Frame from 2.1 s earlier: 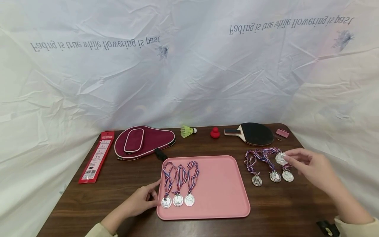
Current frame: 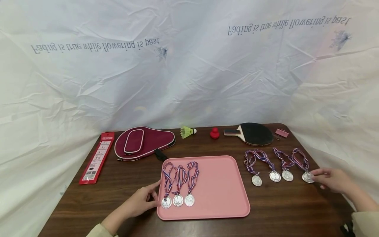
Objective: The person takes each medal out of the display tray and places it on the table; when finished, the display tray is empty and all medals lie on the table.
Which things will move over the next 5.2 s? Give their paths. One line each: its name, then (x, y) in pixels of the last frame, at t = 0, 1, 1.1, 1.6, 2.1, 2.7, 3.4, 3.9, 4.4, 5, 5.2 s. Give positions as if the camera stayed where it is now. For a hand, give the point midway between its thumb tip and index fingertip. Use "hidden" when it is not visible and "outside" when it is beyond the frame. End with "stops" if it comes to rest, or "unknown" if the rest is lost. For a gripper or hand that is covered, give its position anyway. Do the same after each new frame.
left hand: (162, 193) (162, 193) (162, 193) (162, 193) (162, 193) (162, 193) (162, 193) (162, 197) (163, 204) (167, 204) (167, 206)
right hand: (315, 178) (316, 178) (316, 176) (296, 159) (251, 164) (239, 164) stops

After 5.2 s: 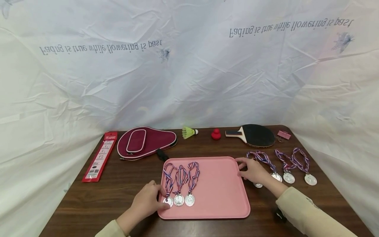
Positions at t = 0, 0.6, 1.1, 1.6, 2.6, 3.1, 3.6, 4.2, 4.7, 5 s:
silver medal with striped ribbon: (168, 201) (166, 200) (166, 196) (160, 187) (142, 180) (141, 191) stops
left hand: (167, 205) (165, 203) (166, 199) (160, 186) (140, 179) (140, 192) (139, 196) (137, 188) (155, 193) (167, 198)

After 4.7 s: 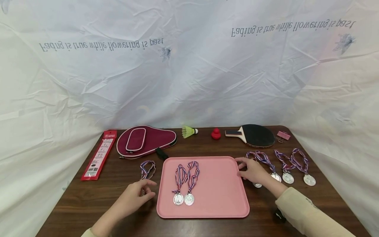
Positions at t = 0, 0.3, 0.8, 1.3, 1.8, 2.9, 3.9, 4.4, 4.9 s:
silver medal with striped ribbon: (178, 198) (178, 198) (178, 198) (179, 199) (178, 200) (171, 190) (133, 172) (123, 173) (123, 185)
left hand: (155, 192) (167, 198) (174, 199) (176, 203) (174, 203) (167, 192) (129, 174) (118, 176) (118, 186)

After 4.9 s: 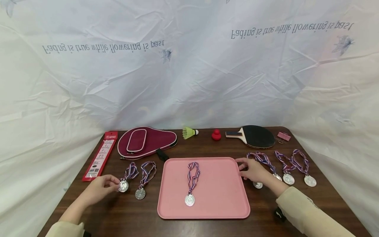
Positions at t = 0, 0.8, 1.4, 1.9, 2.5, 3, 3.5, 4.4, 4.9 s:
silver medal with striped ribbon: (124, 185) (121, 193) stops
left hand: (118, 187) (116, 194) (122, 184) (146, 186) (175, 194) (187, 199) (188, 199) (188, 202) (189, 203)

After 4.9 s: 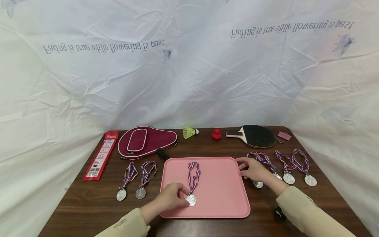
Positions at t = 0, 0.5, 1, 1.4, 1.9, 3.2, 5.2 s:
silver medal with striped ribbon: (191, 199) (191, 200) (191, 200) (187, 192) (172, 181) (119, 169) (103, 197)
left hand: (189, 202) (189, 203) (190, 203) (185, 195) (171, 184) (116, 172) (100, 199)

